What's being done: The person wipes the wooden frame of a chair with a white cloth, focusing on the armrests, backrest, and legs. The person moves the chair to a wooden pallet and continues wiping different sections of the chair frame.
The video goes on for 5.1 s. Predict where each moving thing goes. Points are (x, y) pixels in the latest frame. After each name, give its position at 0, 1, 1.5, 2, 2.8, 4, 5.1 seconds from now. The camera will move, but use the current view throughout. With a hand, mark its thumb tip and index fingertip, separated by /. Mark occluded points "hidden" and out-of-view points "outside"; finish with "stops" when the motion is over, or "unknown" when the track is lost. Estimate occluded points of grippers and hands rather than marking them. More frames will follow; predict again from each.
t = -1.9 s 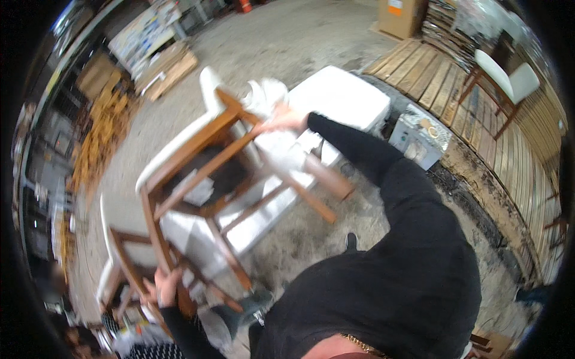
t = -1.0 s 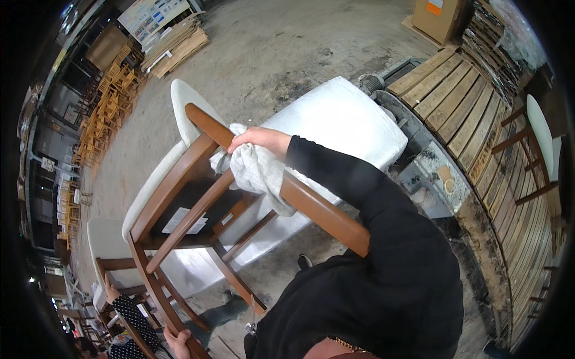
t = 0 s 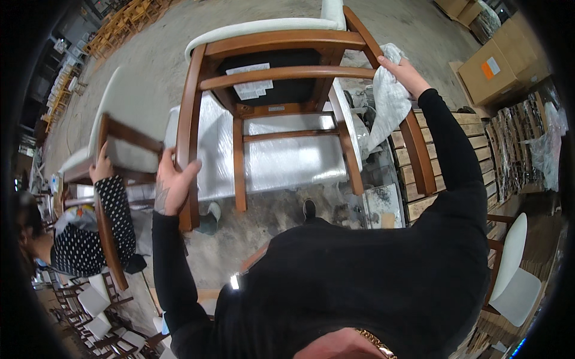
white cloth: (388, 97) (291, 136) (252, 113) (314, 125) (265, 244) (349, 167) (355, 188)
wooden chair with white cushions: (279, 90) (268, 61) (265, 65) (252, 65) (239, 93) (292, 81) (288, 105)
left hand: (196, 166)/(182, 153) (185, 200)/(169, 173) (186, 202)/(164, 179) (187, 197)/(168, 170) (190, 187)/(173, 159) (177, 199)/(156, 175) (178, 190)/(157, 166)
right hand: (379, 61)/(381, 65) (301, 143)/(296, 133) (252, 120)/(261, 108) (311, 134)/(318, 127) (261, 235)/(255, 229) (345, 184)/(361, 165) (370, 189)/(358, 185)

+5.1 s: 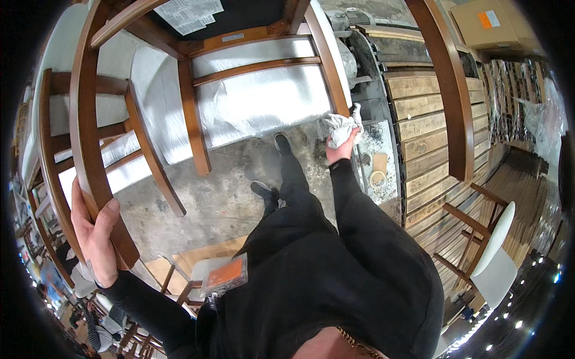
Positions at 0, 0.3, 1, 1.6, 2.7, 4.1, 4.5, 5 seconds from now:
white cloth: (342, 127) (338, 128) (188, 131) (177, 82) (92, 34) outside outside (454, 148)
wooden chair with white cushions: (238, 27) (234, 21) (131, 56) outside (123, 53) outside outside (247, 23)
left hand: (109, 205)/(82, 175) (109, 198)/(85, 165) (128, 202)/(97, 165) (132, 205)/(103, 167) (118, 175)/(47, 178) (127, 190)/(97, 160) (122, 189)/(100, 157) (117, 165)/(109, 142)
right hand: (360, 128)/(345, 123) (361, 128)/(340, 130) (193, 149)/(186, 138) (188, 107)/(186, 91) (95, 43)/(101, 12) outside outside (468, 137)/(441, 130)

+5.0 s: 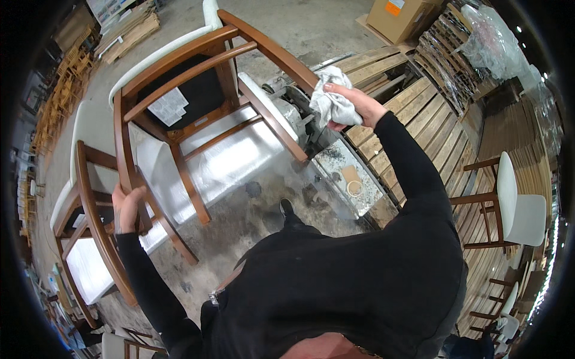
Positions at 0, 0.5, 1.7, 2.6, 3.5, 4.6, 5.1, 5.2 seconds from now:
white cloth: (331, 99) (262, 62) (311, 77) (168, 96) (125, 112) (114, 134) (183, 235) (184, 178)
wooden chair with white cushions: (193, 99) (184, 93) (187, 97) (176, 90) (163, 107) stops
left hand: (139, 188)/(133, 179) (142, 192)/(132, 181) (144, 186)/(133, 177) (150, 195)/(131, 186) (155, 182)/(110, 174) (115, 199)/(96, 193) (150, 195)/(124, 172) (153, 195)/(124, 170)
right hand: (324, 84)/(318, 97) (262, 55)/(277, 41) (299, 74)/(308, 65) (166, 85)/(172, 73) (119, 116)/(121, 110) (119, 139)/(118, 131) (188, 237)/(170, 225) (188, 185)/(182, 171)

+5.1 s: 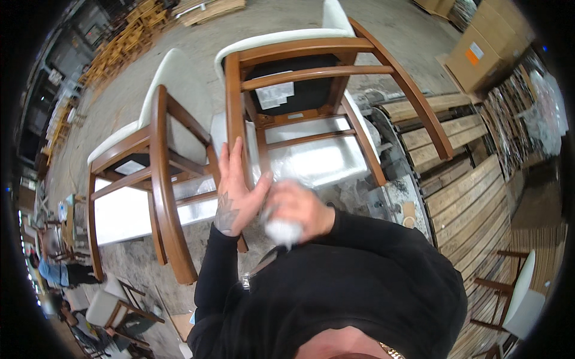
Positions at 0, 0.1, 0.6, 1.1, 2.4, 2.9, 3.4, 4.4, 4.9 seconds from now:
white cloth: (283, 226) (291, 168) (290, 143) (374, 178) (275, 221) (244, 156) (253, 239) (402, 216) (421, 120)
wooden chair with white cushions: (296, 90) (296, 90) (315, 79) (310, 76) (298, 91) (321, 100) (323, 96) (316, 92) (305, 84)
left hand: (261, 174)/(234, 139) (262, 176)/(235, 138) (236, 198)/(209, 173) (239, 198)/(214, 175) (249, 166)/(234, 157) (211, 151)/(195, 134) (237, 164)/(226, 154) (233, 126)/(215, 124) (236, 125)/(219, 123)
right hand: (285, 229)/(274, 212) (293, 176)/(291, 161) (297, 148)/(290, 140) (374, 175)/(383, 166) (273, 214)/(268, 207) (234, 156)/(219, 161) (266, 239)/(258, 221) (403, 219)/(407, 211) (423, 142)/(425, 112)

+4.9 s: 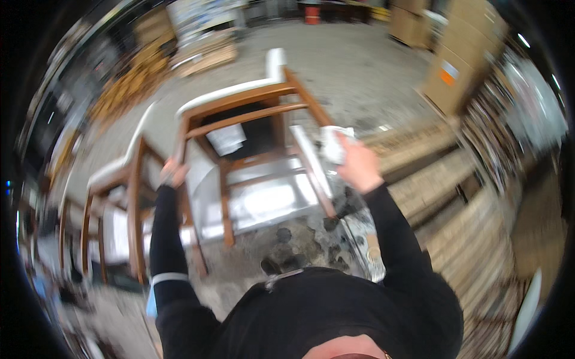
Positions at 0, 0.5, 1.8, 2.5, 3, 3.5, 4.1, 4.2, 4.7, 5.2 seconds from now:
white cloth: (335, 144) (364, 167) (142, 138) (139, 223) (149, 176) (159, 265) (129, 202) (119, 207) (107, 206) (128, 169)
wooden chair with white cushions: (247, 130) (235, 133) stops
left hand: (188, 164)/(178, 163) (176, 148)/(179, 157) (95, 252)/(89, 247) stops
right hand: (342, 164)/(338, 135) (367, 158)/(358, 165) (147, 144)/(148, 135) (145, 242)/(145, 224) (148, 184)/(149, 192) (163, 249)/(163, 248) (132, 203)/(128, 192) (121, 205)/(118, 196) (110, 205)/(109, 200) (138, 177)/(121, 164)

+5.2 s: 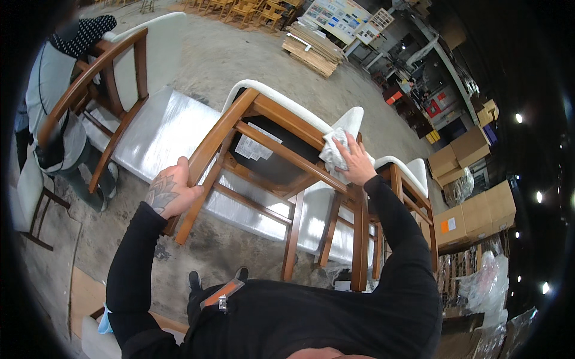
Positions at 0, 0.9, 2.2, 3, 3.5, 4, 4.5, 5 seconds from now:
white cloth: (335, 151) (340, 157) (267, 105) (205, 137) (180, 169) (175, 184) (211, 131) (222, 118)
left hand: (196, 189)/(181, 175) (191, 191)/(180, 174) (192, 192)/(180, 171) (168, 171)/(148, 138) (161, 178)/(147, 139) (164, 186)/(158, 140) (173, 179)/(164, 140) (173, 174)/(163, 133)
right hand: (337, 170)/(335, 139) (340, 169)/(334, 138) (270, 123)/(262, 95) (194, 138)/(206, 128) (180, 160)/(191, 149) (155, 207)/(177, 174) (221, 123)/(202, 121) (230, 110)/(213, 113)

